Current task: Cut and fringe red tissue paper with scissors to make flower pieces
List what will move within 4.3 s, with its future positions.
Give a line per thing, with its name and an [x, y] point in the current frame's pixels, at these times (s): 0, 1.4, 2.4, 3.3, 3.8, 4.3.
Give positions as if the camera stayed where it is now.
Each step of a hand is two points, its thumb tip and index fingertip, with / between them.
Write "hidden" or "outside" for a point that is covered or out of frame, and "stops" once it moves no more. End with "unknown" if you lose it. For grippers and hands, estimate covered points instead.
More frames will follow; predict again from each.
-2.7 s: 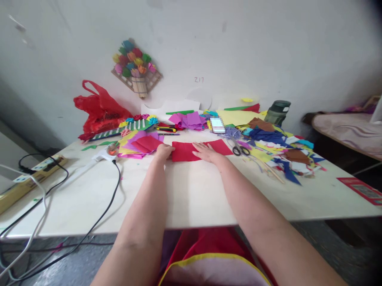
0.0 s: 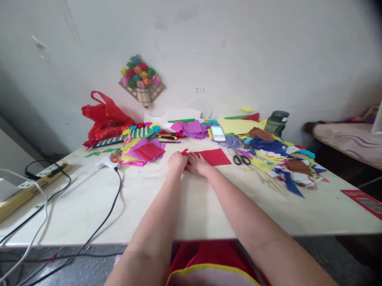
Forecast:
right hand: [184, 164]/[185, 155] [188, 164]/[193, 152] [190, 161]/[191, 152] [188, 162]/[189, 153] [188, 162]/[188, 154] [188, 161]/[191, 152]

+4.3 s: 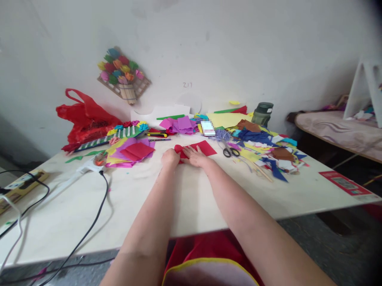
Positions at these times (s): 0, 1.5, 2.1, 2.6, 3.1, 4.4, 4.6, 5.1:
red tissue paper strip: [195, 150] [191, 151] [190, 150] [189, 150] [189, 149] [178, 148] [178, 146] [174, 148]
black-handled scissors: [229, 150] hidden hidden [225, 152] hidden [193, 146] [192, 145] [189, 147]
right hand: [179, 158]/[182, 149] [222, 146]/[224, 144] [227, 147]/[230, 144] [227, 148]/[229, 146] unknown

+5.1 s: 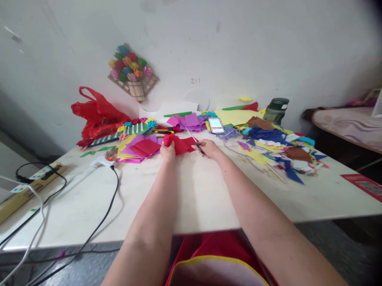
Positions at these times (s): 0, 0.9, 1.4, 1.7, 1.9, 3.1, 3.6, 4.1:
black-handled scissors: [197, 144] [198, 152] [194, 152] stops
right hand: [191, 146]/[196, 146] [195, 152]/[196, 159] [189, 148]/[191, 156] [188, 147]/[189, 156] stops

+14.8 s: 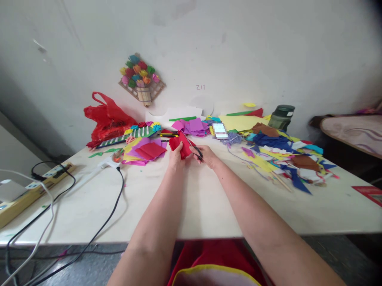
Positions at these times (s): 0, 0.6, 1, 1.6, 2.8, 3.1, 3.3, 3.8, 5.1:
right hand: [189, 147]/[193, 154] [187, 148]/[191, 146] [191, 146]/[193, 153] [190, 147]/[193, 153] [190, 147]/[193, 151] [191, 146]/[195, 151] stops

